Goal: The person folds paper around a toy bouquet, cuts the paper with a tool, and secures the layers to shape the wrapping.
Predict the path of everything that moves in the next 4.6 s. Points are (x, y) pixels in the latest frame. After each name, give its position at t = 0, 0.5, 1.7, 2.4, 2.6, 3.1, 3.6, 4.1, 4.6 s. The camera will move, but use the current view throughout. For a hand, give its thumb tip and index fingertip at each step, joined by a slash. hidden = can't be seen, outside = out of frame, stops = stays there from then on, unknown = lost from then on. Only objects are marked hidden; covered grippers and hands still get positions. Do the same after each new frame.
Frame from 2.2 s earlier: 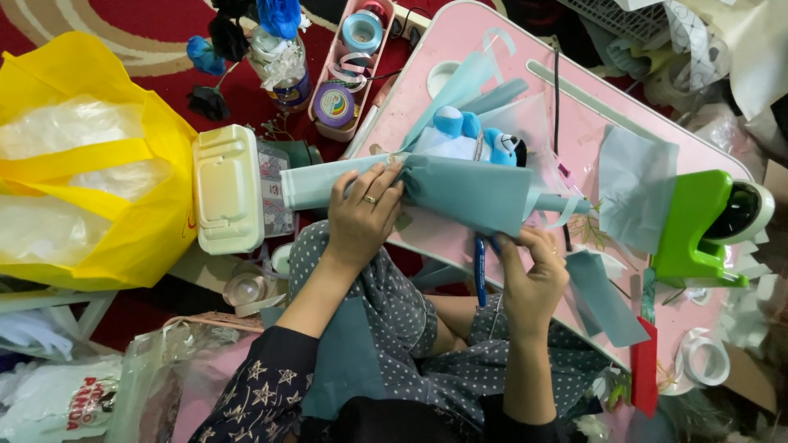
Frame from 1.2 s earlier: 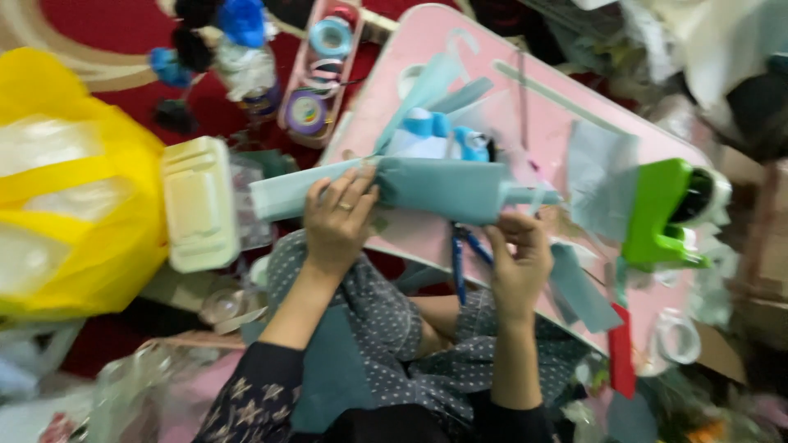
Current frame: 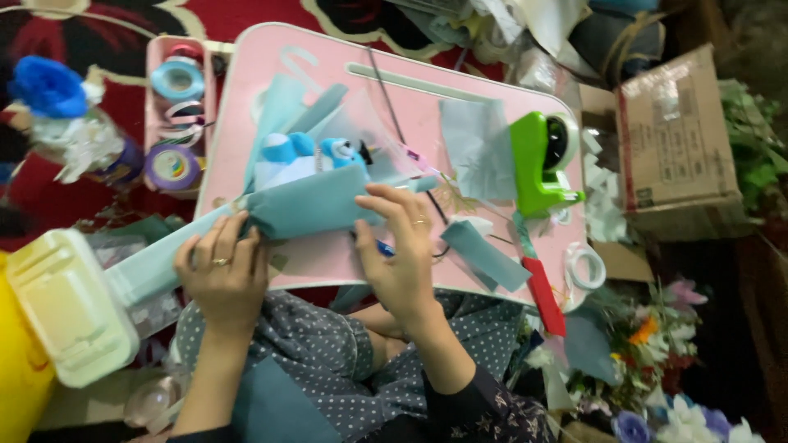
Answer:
blue teddy bear bouquet: (286, 170) (290, 166) (280, 190) (279, 197) (282, 194) (285, 197) (281, 199) (288, 200) (271, 190)
teal wrapping paper sheet: (308, 204) (313, 200) (330, 222) (335, 227) (336, 223) (335, 225) (335, 220) (343, 230) (382, 243)
left hand: (256, 228)/(258, 241) (255, 224)/(254, 227) (259, 235)/(261, 241) (261, 234)/(261, 247) (262, 236)/(264, 244) (261, 235)/(264, 242) (262, 236)/(264, 243) (267, 241)/(267, 248) (346, 316)/(295, 285)
right hand: (358, 220)/(358, 198) (529, 204)/(530, 188) (445, 214)/(446, 188) (396, 214)/(414, 214) (393, 209)/(414, 206) (383, 247)/(393, 245) (381, 242)/(392, 244) (373, 266)/(383, 244) (354, 295)/(356, 275)

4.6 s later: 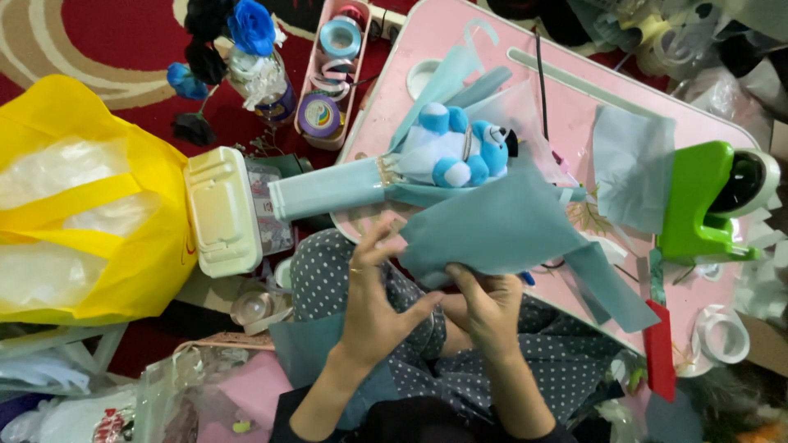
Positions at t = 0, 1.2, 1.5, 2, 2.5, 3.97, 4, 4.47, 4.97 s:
blue teddy bear bouquet: (437, 154) (437, 154) (437, 154) (443, 126) (450, 120) (549, 157) (547, 157) (520, 188) (386, 201)
teal wrapping paper sheet: (490, 230) (468, 257) (539, 223) (465, 177) (467, 167) (500, 155) (498, 152) (512, 167) (458, 227)
left hand: (443, 289)/(404, 244) (418, 285)/(428, 283) (419, 256)/(435, 255) (394, 155)/(392, 143) (382, 188)/(399, 145) (430, 263)/(403, 204) (430, 262)/(401, 204) (428, 250)/(396, 213) (352, 223)/(349, 204)
right hand: (447, 272)/(455, 254) (458, 296)/(467, 265) (440, 263)/(452, 239) (395, 178)/(420, 182) (402, 181)/(429, 180) (420, 213)/(387, 195) (419, 214)/(386, 196) (428, 248)/(396, 223) (566, 360)/(599, 280)

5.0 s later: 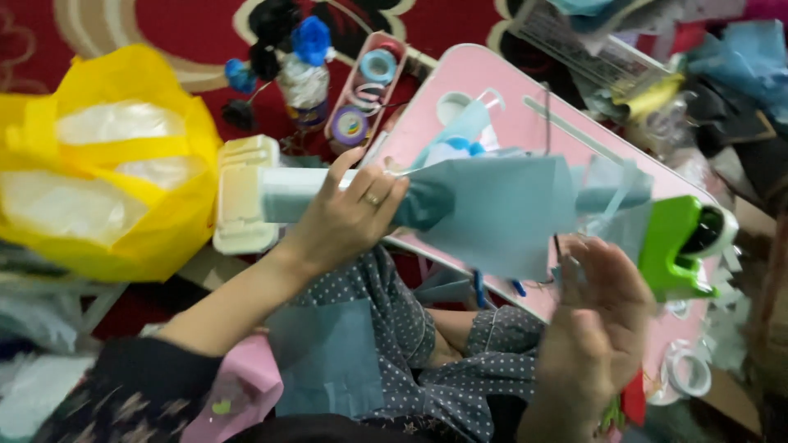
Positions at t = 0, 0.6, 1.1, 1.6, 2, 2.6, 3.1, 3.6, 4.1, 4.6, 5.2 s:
blue teddy bear bouquet: (456, 166) (500, 189) (509, 188) (499, 185) (487, 187) (431, 179) (429, 174) (429, 177) (429, 180) (442, 170) (459, 174)
teal wrapping paper sheet: (492, 212) (520, 260) (531, 261) (514, 252) (498, 247) (455, 221) (444, 223) (446, 224) (450, 232) (465, 222) (469, 237)
left hand: (404, 198)/(404, 182) (426, 201)/(434, 196) (425, 201)/(440, 199) (422, 199)/(433, 196) (414, 215)/(419, 202) (384, 203)/(387, 196) (379, 200)/(386, 192) (380, 231)/(390, 193) (387, 198)/(387, 196) (402, 214)/(398, 191) (401, 221)/(410, 189)
right hand: (580, 315)/(609, 256) (456, 297)/(468, 304) (476, 287)/(515, 269) (485, 284)/(482, 272) (474, 270)/(497, 237) (519, 254)/(518, 246) (507, 259)/(511, 256) (493, 239)/(503, 250) (480, 260)/(494, 277) (492, 287)/(504, 282) (418, 230)/(438, 214)

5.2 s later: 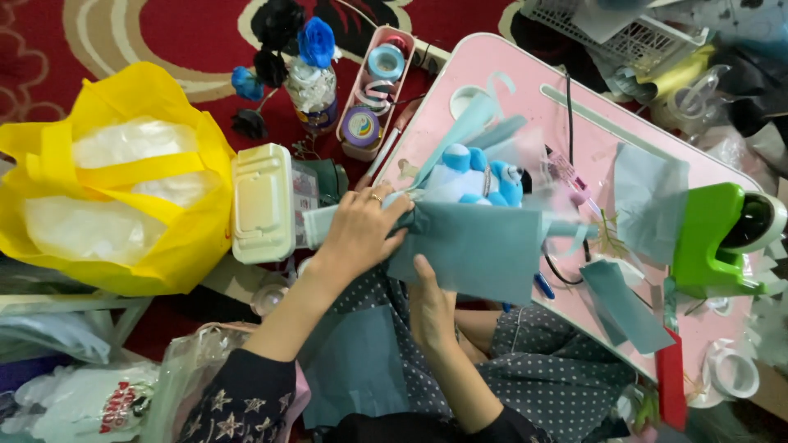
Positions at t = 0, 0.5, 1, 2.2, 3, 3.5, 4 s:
blue teddy bear bouquet: (458, 185) (518, 152) (543, 149) (613, 195) (594, 175) (587, 209) (557, 190)
teal wrapping paper sheet: (470, 249) (548, 247) (542, 317) (541, 238) (675, 236) (625, 279) (623, 250)
left hand: (402, 233)/(409, 201) (449, 234)/(448, 209) (477, 279)/(481, 239) (508, 264)/(500, 260) (520, 202)/(523, 190) (521, 222)/(528, 209) (481, 206)/(493, 202)
right hand: (417, 247)/(438, 227) (460, 230)/(503, 211) (517, 244)/(542, 244) (515, 273)/(523, 247) (633, 264)/(671, 251) (641, 300)/(663, 256) (682, 310)/(684, 265)

